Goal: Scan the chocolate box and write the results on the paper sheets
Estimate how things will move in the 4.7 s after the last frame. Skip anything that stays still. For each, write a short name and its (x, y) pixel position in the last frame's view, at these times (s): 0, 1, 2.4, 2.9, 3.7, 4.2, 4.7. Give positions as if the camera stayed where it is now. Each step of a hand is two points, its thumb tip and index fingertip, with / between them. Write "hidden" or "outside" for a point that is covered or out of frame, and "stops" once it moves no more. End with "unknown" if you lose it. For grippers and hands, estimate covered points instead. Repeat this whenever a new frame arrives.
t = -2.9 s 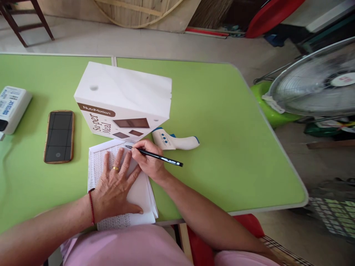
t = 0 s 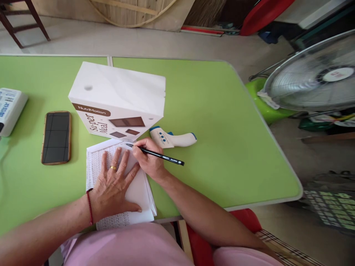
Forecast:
black pen: (155, 154) (176, 166) (120, 179) (119, 180) (118, 178) (121, 175) (118, 178)
left hand: (138, 209)/(139, 162) (140, 210)/(138, 164) (54, 128)/(41, 112) (68, 127)/(60, 109) (71, 128)/(64, 112) (70, 127)/(64, 115) (69, 130)/(47, 101)
right hand: (134, 146)/(135, 150) (150, 152)/(145, 155) (121, 166)/(115, 163) stops

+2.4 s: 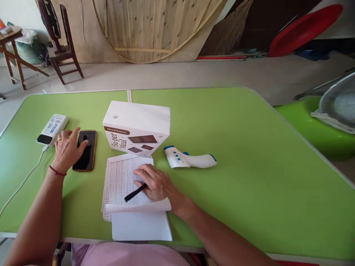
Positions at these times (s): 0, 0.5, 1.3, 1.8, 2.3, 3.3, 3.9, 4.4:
black pen: (136, 192) (136, 193) (135, 191) (138, 189) (135, 191) (136, 191) (137, 193) (158, 202)
left hand: (86, 141)/(79, 129) (96, 141)/(91, 127) (98, 142)/(93, 129) (97, 141)/(93, 131) (96, 143)/(84, 121) (92, 150)/(81, 122) (134, 195)/(131, 168) (143, 194)/(142, 174)
right hand: (138, 179)/(133, 176) (138, 179)/(133, 176) (138, 178)/(133, 176) (138, 178)/(133, 176) (138, 180)/(133, 176) (137, 179)/(133, 177) (137, 183)/(133, 177) (153, 178)/(146, 180)

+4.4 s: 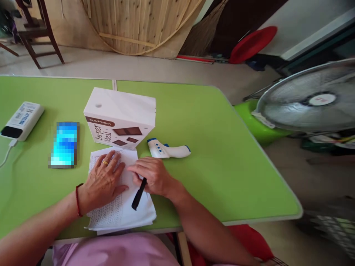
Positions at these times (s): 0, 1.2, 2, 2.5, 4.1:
black pen: (139, 193) (149, 155) (146, 139) (165, 153) (126, 177)
left hand: (126, 186)/(125, 168) (131, 204)/(128, 166) (130, 203)/(129, 166) (130, 202)/(128, 165) (112, 136)/(99, 118)
right hand: (136, 170)/(129, 173) (139, 146)/(149, 125) (136, 138)/(141, 129) (157, 149)/(159, 139) (132, 174)/(136, 180)

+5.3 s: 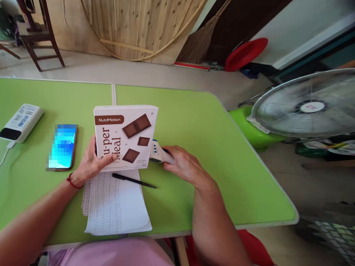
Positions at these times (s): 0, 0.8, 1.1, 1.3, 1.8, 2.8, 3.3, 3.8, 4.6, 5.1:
white chocolate box: (124, 138) (124, 138) (123, 138) (124, 138) (124, 138) (123, 137) (124, 138) (123, 136) (119, 123) (119, 123)
black pen: (134, 180) (134, 180) (134, 180) (134, 180) (134, 180) (134, 180) (134, 180) (128, 172) (131, 183) (168, 166)
white and blue infrared thermometer: (163, 154) (139, 181) (137, 182) (136, 182) (137, 182) (177, 140) (158, 154) stops
left hand: (115, 157)/(106, 133) (116, 156)/(108, 137) (115, 156)/(109, 139) (116, 156)/(109, 138) (117, 156)/(113, 144) (115, 156)/(109, 139) (114, 157)/(108, 137) (113, 154)/(104, 136) (109, 157)/(104, 154) (128, 203)/(129, 168)
right hand: (165, 161)/(161, 149) (128, 193)/(130, 190) (128, 196)/(130, 193) (128, 196)/(131, 192) (127, 196)/(129, 193) (165, 151)/(169, 142) (159, 160)/(151, 146) (140, 172)/(140, 173) (147, 175)/(142, 176) (141, 162)/(141, 160)

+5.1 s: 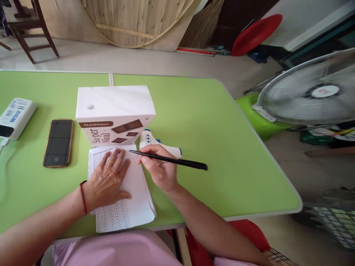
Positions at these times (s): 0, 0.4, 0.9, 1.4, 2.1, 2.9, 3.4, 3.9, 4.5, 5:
black pen: (169, 160) (148, 159) (146, 159) (148, 159) (149, 159) (150, 160) (149, 161) (150, 160) (149, 160) (175, 180)
right hand: (141, 156)/(141, 153) (130, 152)/(132, 155) (129, 152)/(130, 155) (131, 152)/(131, 155) (131, 152)/(132, 156) (133, 152)/(134, 155) (132, 152)/(134, 156) (132, 151)/(134, 155) (132, 152)/(133, 155) (144, 162)/(141, 165)

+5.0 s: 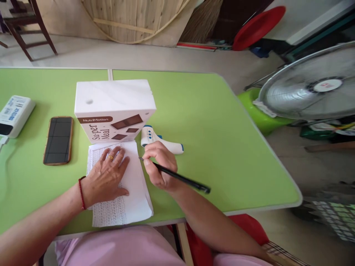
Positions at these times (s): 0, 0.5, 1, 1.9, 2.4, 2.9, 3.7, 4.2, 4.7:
white chocolate box: (115, 111) (115, 111) (102, 100) (123, 131) (121, 130) stops
black pen: (176, 176) (128, 185) (128, 184) (147, 185) (152, 167) stops
white and blue infrared thermometer: (160, 143) (160, 143) (160, 143) (160, 143) (160, 142) (209, 137) (136, 180) stops
left hand: (128, 192)/(129, 160) (105, 144)/(95, 140) (104, 136)/(88, 117) (115, 150)/(106, 126) stops
right hand: (145, 159)/(142, 162) (134, 195)/(127, 171) (136, 198)/(125, 166) (142, 182)/(141, 179) (155, 158)/(154, 154) (176, 150)/(178, 132) (124, 192)/(126, 186) (123, 192)/(128, 187) (125, 191)/(132, 185)

